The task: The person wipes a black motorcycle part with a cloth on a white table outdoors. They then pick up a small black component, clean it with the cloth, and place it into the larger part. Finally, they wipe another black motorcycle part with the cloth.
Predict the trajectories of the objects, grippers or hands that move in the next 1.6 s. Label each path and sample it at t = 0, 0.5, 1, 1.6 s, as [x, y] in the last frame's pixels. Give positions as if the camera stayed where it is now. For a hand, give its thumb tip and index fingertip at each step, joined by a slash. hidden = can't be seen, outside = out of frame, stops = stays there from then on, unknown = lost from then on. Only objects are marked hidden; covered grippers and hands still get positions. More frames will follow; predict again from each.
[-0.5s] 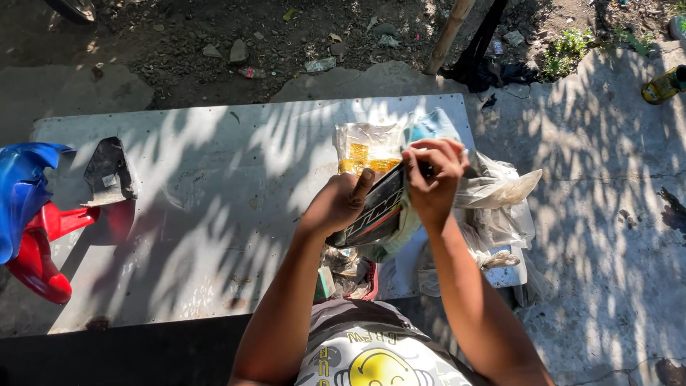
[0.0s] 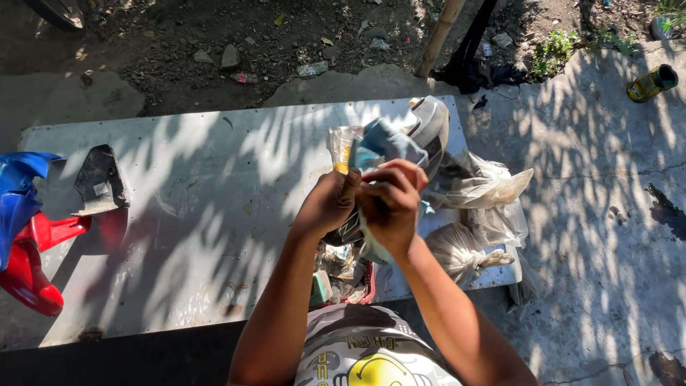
black motorcycle side cover with decals: [375, 198] [375, 202] [383, 203] [386, 208]
light blue-green cloth: [384, 163] [389, 156] [435, 174] [443, 193]
left hand: [352, 163]/[347, 209] [355, 171]/[345, 212] [354, 173]/[340, 219] [372, 199]/[348, 227]
right hand: [349, 183]/[357, 192] [362, 169]/[368, 183] [448, 131]/[456, 120] [465, 129]/[455, 145]

